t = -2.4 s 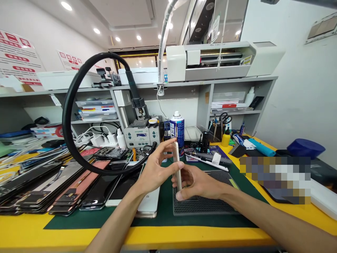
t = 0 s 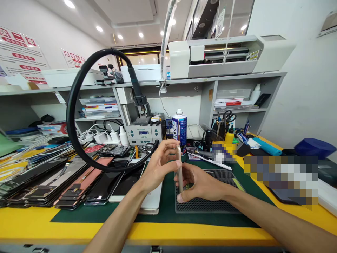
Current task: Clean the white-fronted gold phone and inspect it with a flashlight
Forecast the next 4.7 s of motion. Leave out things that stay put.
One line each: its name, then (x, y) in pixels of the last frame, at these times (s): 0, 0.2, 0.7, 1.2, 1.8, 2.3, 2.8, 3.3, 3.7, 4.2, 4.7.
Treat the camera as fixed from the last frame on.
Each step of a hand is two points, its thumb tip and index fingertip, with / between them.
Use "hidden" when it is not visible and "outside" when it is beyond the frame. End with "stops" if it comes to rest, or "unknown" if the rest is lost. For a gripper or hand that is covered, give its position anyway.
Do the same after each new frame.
left hand: (182, 162)/(179, 144) (181, 162)/(179, 144) (181, 161)/(180, 144) (179, 150)/(177, 142) (176, 145)/(176, 142) (180, 152)/(178, 142) (179, 151)/(176, 143) (172, 147)/(175, 140) (173, 150)/(176, 141) stops
right hand: (179, 202)/(176, 177) (179, 203)/(176, 176) (179, 203)/(177, 177) (180, 200)/(176, 179) (181, 198)/(175, 180) stops

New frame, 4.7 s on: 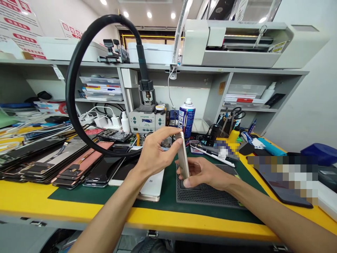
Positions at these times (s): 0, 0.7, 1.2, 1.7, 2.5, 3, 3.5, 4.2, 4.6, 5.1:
white-fronted gold phone: (183, 157) (183, 156) (182, 157) (183, 157) (182, 158) (183, 159) (195, 161) (220, 174) (215, 183) (214, 182)
left hand: (181, 141)/(185, 132) (182, 142)/(185, 132) (181, 141)/(183, 134) (180, 139)/(183, 135) (183, 143)/(184, 134) (185, 142)/(184, 136) (192, 134)/(189, 121) (204, 166)/(206, 166) (202, 180)/(203, 185) (200, 180)/(190, 192)
right hand: (185, 187)/(178, 172) (185, 187)/(179, 172) (185, 187)/(178, 170) (185, 188)/(177, 170) (184, 188)/(178, 173) (185, 190)/(178, 174) (215, 194)/(183, 176) (217, 139)/(219, 148) (201, 163)/(200, 161) (213, 140)/(208, 138)

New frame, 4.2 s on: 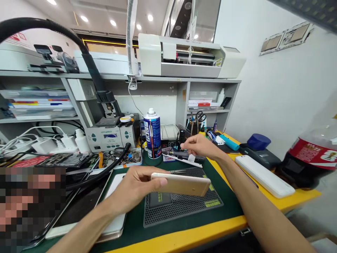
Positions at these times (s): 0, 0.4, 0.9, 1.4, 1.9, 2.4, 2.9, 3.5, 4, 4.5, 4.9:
white-fronted gold phone: (181, 184) (178, 194) (176, 194) (174, 194) stops
metal tweezers with perforated handle: hidden hidden (174, 149) (169, 161) (168, 162) stops
left hand: (165, 180)/(169, 178) (164, 196)/(168, 199) (163, 196)/(153, 214) (162, 196)/(147, 209) (161, 196)/(148, 209) (161, 196)/(148, 210) (161, 196)/(151, 209) (161, 196)/(148, 210) (161, 196)/(147, 209) (161, 196)/(147, 210) (162, 197)/(149, 211)
right hand: (180, 146)/(184, 154) (169, 172)/(170, 171) (171, 150)/(170, 147) (161, 162)/(167, 165) (159, 166)/(165, 170) (160, 166)/(167, 168) (161, 166)/(167, 168) (159, 167)/(166, 168) (159, 171)/(164, 171) (159, 174)/(163, 173) (159, 174)/(163, 173)

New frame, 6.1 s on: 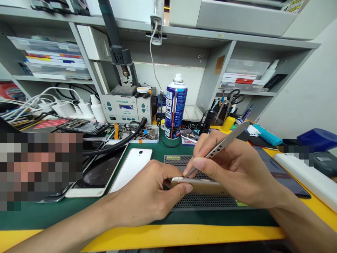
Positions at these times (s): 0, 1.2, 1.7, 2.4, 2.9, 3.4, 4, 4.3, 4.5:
white-fronted gold phone: (205, 186) hidden (195, 186) (204, 187) (204, 185) (201, 184) (198, 183) stops
metal tweezers with perforated handle: (216, 150) hidden (217, 149) (217, 147) (217, 147) (215, 137) (212, 146) stops

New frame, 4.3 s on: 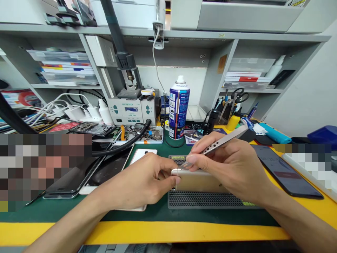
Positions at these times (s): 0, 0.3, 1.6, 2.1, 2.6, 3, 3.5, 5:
left hand: (178, 180)/(171, 194) (180, 178)/(171, 193) (180, 180)/(170, 194) (179, 178)/(173, 192) (179, 178)/(165, 191) (178, 180)/(172, 193) (179, 180)/(172, 194) (175, 178)/(162, 189)
right hand: (187, 156)/(193, 167) (188, 157)/(194, 168) (190, 156)/(196, 163) (193, 155)/(201, 161) (194, 155)/(201, 162) (193, 155)/(202, 163) (192, 157)/(198, 165) (190, 162)/(194, 166)

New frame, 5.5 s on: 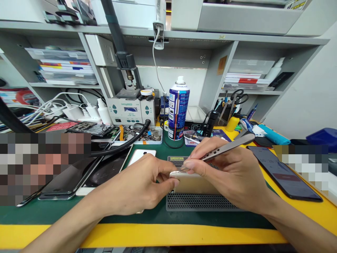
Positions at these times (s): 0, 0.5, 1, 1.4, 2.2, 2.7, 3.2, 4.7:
left hand: (172, 180)/(160, 189) (171, 180)/(161, 190) (170, 181)/(165, 195) (173, 180)/(163, 194) (175, 180)/(165, 196) stops
right hand: (189, 164)/(192, 168) (189, 163)/(194, 168) (189, 161)/(195, 168) (189, 160)/(195, 169) (192, 159)/(199, 168) (194, 156)/(200, 168) (195, 156)/(200, 167) (195, 155)/(201, 165)

